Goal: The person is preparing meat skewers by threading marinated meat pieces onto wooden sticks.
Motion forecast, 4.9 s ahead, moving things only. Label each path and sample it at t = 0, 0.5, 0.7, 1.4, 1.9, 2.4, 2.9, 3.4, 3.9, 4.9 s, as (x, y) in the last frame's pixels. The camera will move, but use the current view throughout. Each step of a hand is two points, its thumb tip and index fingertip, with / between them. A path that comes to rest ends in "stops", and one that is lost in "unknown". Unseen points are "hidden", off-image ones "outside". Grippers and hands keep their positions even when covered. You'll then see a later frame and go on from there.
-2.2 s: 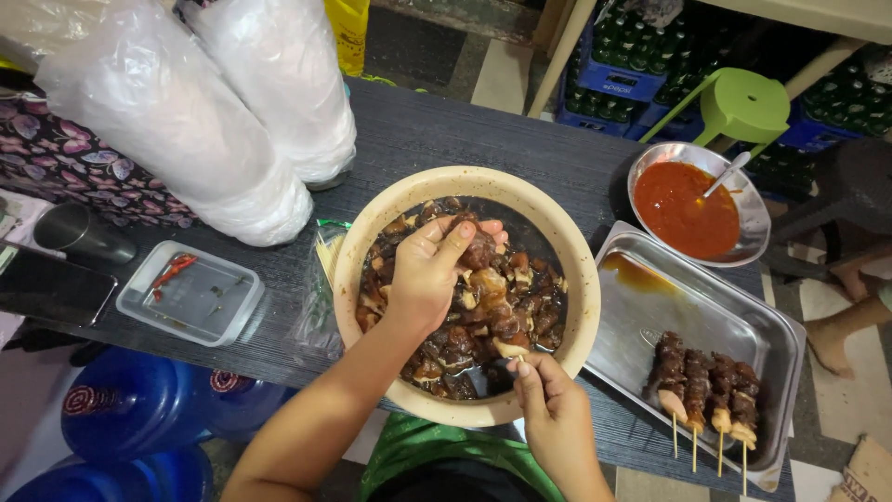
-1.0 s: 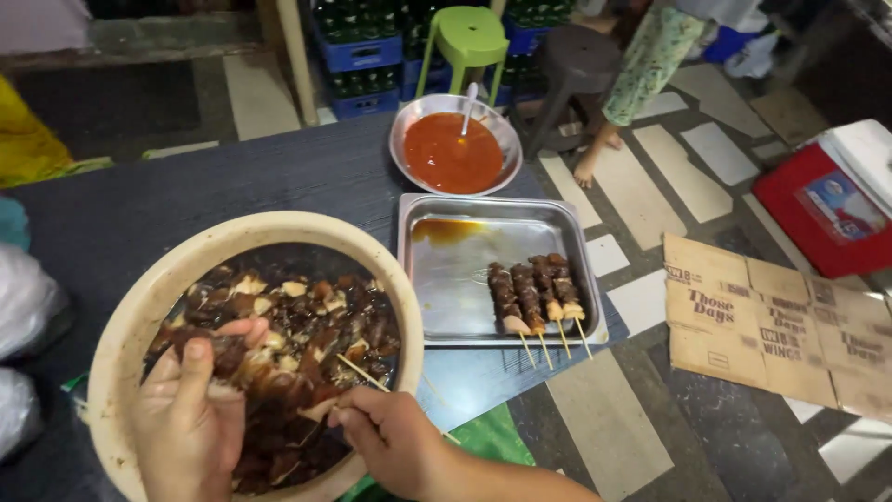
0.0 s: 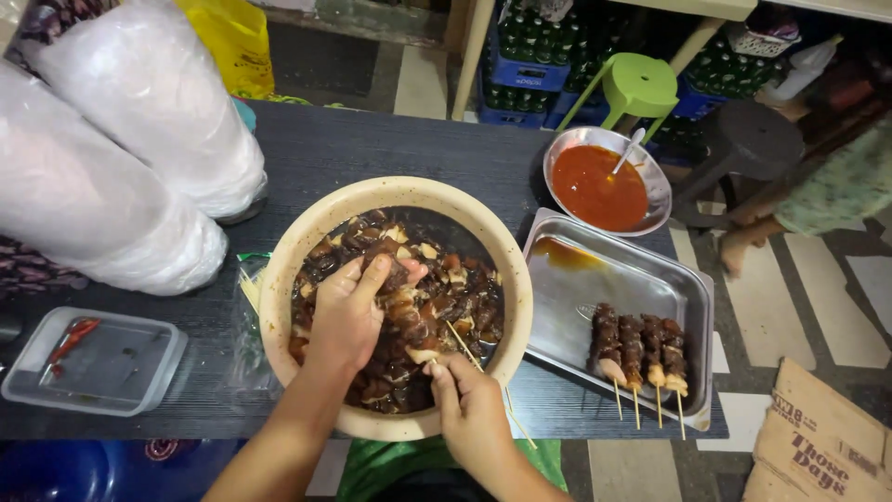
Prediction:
meat skewer with a large round top chunk: (404, 310) (425, 272) (422, 273) (422, 282) (416, 294) (424, 306) (600, 341) (588, 318) stops
wooden skewer stick: (484, 374) (484, 374) (484, 374) (484, 374) (484, 374) (484, 374) (484, 374) (484, 374) (516, 358) (453, 327)
left hand: (389, 257)/(412, 265) (453, 308)/(441, 265) (448, 310)/(447, 288) (426, 262)/(423, 243) (410, 256)/(409, 233) (423, 265)/(422, 236) (385, 281)/(389, 263) (396, 292)/(400, 290) (416, 277)/(380, 278) (414, 256)/(417, 250)
right hand: (437, 368)/(422, 369) (452, 342)/(438, 353) (449, 344)/(436, 358) (450, 350)/(434, 362) (444, 356)/(431, 373) (450, 362)/(435, 371) (605, 375)/(608, 393) (530, 380)/(535, 384) (549, 394)/(544, 394) (482, 368)/(466, 378)

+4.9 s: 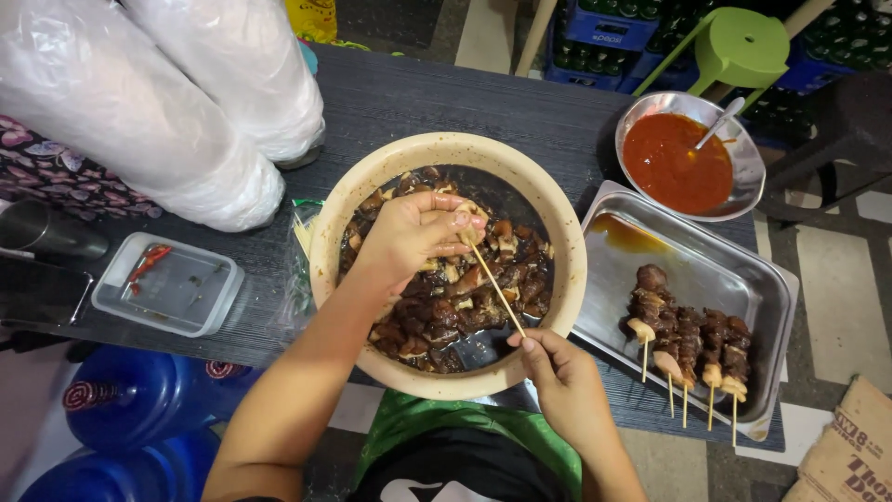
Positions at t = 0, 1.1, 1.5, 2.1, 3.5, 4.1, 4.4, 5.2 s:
wooden skewer stick: (500, 296) (487, 300) (488, 289) (487, 288) (494, 289) (488, 287) (478, 284) (489, 279)
left hand: (470, 217)/(472, 211) (460, 227)/(471, 220) (473, 232)/(485, 222) (436, 193)/(469, 203) (451, 221)/(465, 215) (452, 225)/(458, 233) (442, 228)/(451, 226) (442, 223)/(446, 196)
right hand: (526, 341)/(508, 348) (500, 336)/(482, 338) (500, 319)/(481, 322) (503, 326)/(485, 331) (511, 335)/(493, 339) (499, 328)/(481, 332) (482, 318)/(466, 325) (507, 318)/(490, 325)

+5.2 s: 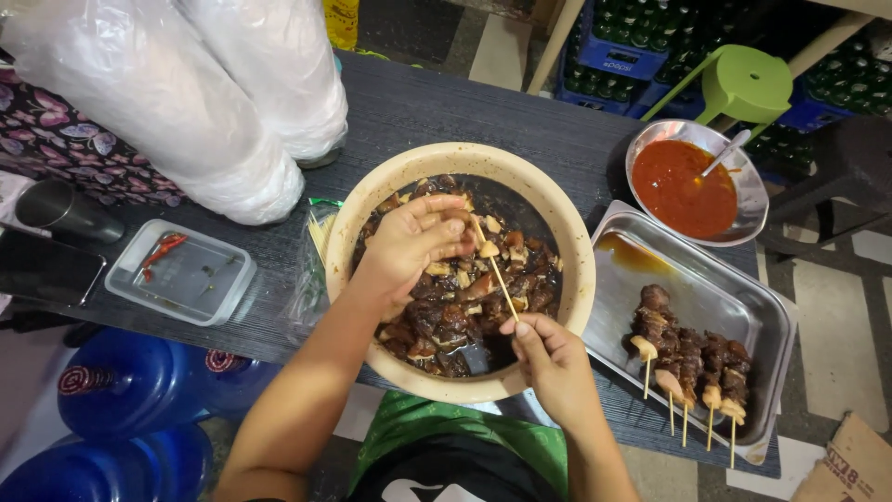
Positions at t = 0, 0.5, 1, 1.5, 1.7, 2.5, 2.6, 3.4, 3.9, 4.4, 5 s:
wooden skewer stick: (503, 287) (501, 291) (501, 291) (502, 296) (506, 294) (499, 293) (497, 293) (493, 292) (492, 258) (499, 279) (491, 296)
small pale fat piece: (488, 250) (483, 256) (484, 253) (484, 260) (491, 257) (481, 253) (480, 252) (478, 247) (502, 282) (511, 300) (505, 320)
marinated meat piece: (464, 231) (465, 205) (474, 207) (476, 221) (480, 227) (480, 228) (479, 228) (482, 231) (507, 271) (497, 285) (498, 304)
left hand: (462, 229)/(467, 204) (462, 207)/(457, 186) (470, 214)/(461, 189) (466, 210)/(458, 187) (466, 209)/(457, 185) (472, 223)/(459, 198) (470, 222)/(459, 196) (470, 195)/(495, 222) (498, 244)/(522, 262) (405, 248)/(382, 245) (435, 213)/(423, 212)
right hand: (519, 325)/(501, 332) (521, 329)/(505, 335) (516, 326)/(499, 328) (519, 331)/(504, 335) (523, 334)/(508, 334) (510, 327)/(494, 325) (509, 327)/(493, 324) (500, 320)/(484, 320) (504, 299)/(487, 298) (518, 317)/(503, 325) (513, 338)/(498, 346)

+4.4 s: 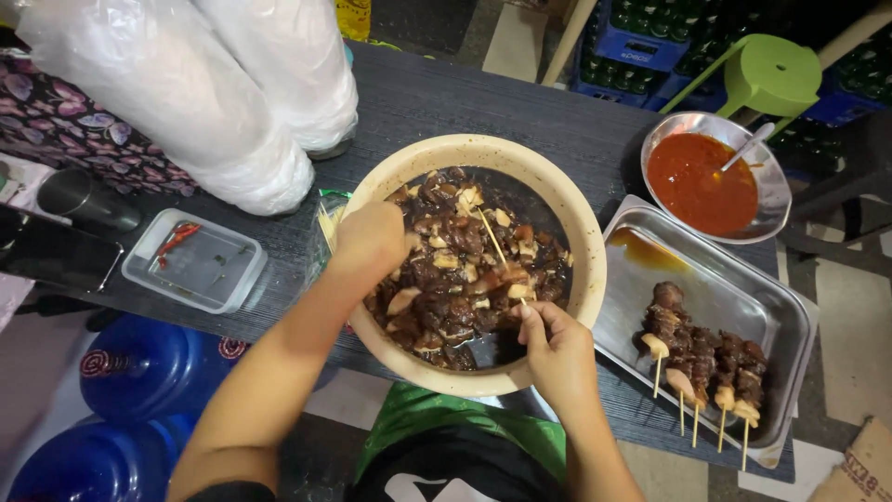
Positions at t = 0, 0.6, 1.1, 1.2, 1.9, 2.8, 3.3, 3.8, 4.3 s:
wooden skewer stick: (509, 272) (500, 289) (505, 287) (505, 284) (505, 286) (510, 282) (507, 286) (510, 283) (509, 270)
small pale fat piece: (520, 293) (513, 313) (518, 313) (518, 312) (512, 301) (518, 301) (517, 307) (514, 297) (512, 274)
marinated meat piece: (506, 278) (507, 297) (510, 297) (510, 296) (501, 284) (504, 284) (508, 290) (501, 280) (503, 259)
marinated meat piece: hidden (437, 208) (476, 195) (477, 195) (483, 221) (492, 227) (489, 241) (497, 251) (499, 241)
left hand: (415, 239)/(393, 235) (445, 203)/(433, 203) (480, 210)/(461, 199) (482, 209)/(460, 199) (488, 209)/(468, 194) (499, 221)/(488, 209) (487, 201)/(500, 213) (496, 219)/(511, 235) (498, 216)/(516, 230)
right hand: (527, 311)/(511, 319) (521, 331)/(506, 339) (523, 332)/(509, 336) (525, 331)/(510, 333) (518, 321)/(502, 323) (525, 321)/(510, 322) (526, 330)/(509, 329) (521, 322)/(504, 319) (524, 312)/(507, 314)

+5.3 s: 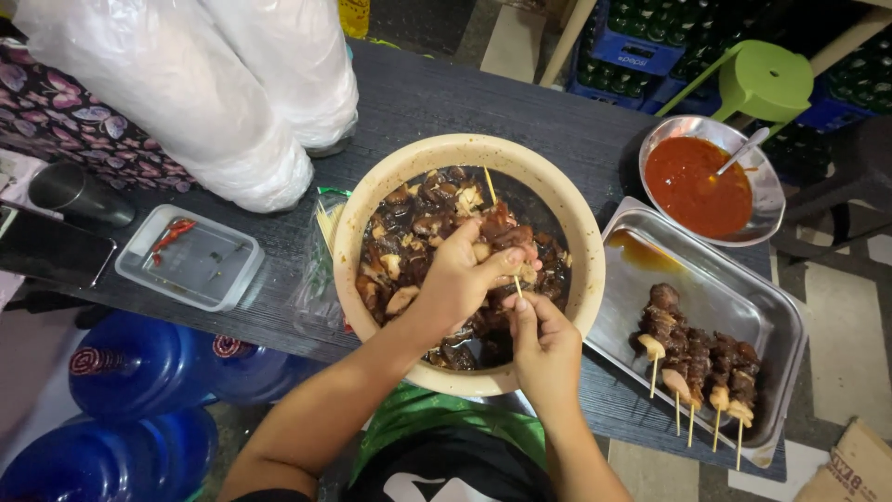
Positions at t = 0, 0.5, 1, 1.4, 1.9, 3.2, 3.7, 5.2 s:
wooden skewer stick: (507, 244) (511, 240) (503, 254) (508, 256) (519, 249) (514, 280) (511, 288) (512, 289)
small pale fat piece: (519, 272) (525, 282) (524, 294) (529, 293) (531, 291) (539, 325) (534, 329) (535, 337)
marinated meat piece: hidden hidden (509, 279) hidden hidden (524, 313) (524, 317) (524, 321)
marinated meat piece: (502, 227) (505, 226) (495, 240) (499, 237) (515, 232) (510, 273) (507, 281) (509, 284)
dark marinated meat piece: hidden hidden hidden hidden hidden hidden (429, 210) (452, 207)
left hand: (525, 252)/(514, 224) (526, 244)/(509, 207) (487, 208)/(507, 214) (519, 272)/(511, 214) (529, 277)/(530, 231) (378, 242)/(388, 244) (428, 194)/(420, 191) (456, 208)/(450, 191)
right hand: (520, 300)/(501, 303) (531, 301)/(515, 299) (529, 311)/(522, 309) (538, 310)/(531, 306) (533, 309)/(515, 310) (550, 339)/(531, 344) (545, 345)/(528, 350) (545, 353)/(525, 357)

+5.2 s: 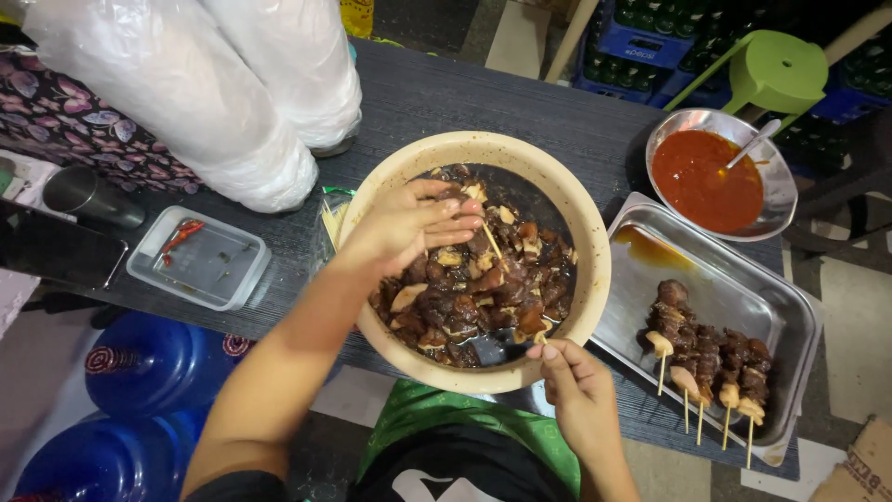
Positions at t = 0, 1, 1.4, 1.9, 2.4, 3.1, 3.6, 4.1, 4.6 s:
wooden skewer stick: (514, 286) (517, 286) (522, 284) (517, 283) (518, 280) (517, 282) (514, 276) (539, 274) (542, 282)
small pale fat piece: (538, 333) (537, 330) (543, 330) (535, 334) (538, 329) (536, 332) (531, 320) (556, 321) (562, 330)
marinated meat piece: (527, 318) (525, 316) (531, 316) (528, 315) (528, 314) (527, 315) (522, 302) (546, 304) (552, 316)
marinated meat piece: (511, 280) (511, 275) (516, 272) (514, 269) (515, 268) (514, 268) (514, 274) (539, 274) (542, 286)
dark marinated meat piece: (453, 204) (500, 218) (490, 205) (490, 205) (492, 215) (495, 222) (505, 247) (527, 244) (530, 258)
left hand: (457, 204)/(451, 188) (492, 218)/(497, 213) (485, 204)/(472, 189) (481, 206)/(473, 195) (472, 190)/(466, 179) (485, 203)/(474, 180) (497, 225)/(490, 197) (443, 310)/(500, 278) (477, 303)/(474, 306)
right hand: (548, 350)/(528, 354) (544, 346)/(527, 350) (549, 349)/(531, 351) (542, 344)/(523, 347) (543, 346)/(525, 349) (543, 345)/(524, 348) (535, 333)/(516, 336) (560, 337)/(541, 340) (567, 347)/(547, 351)

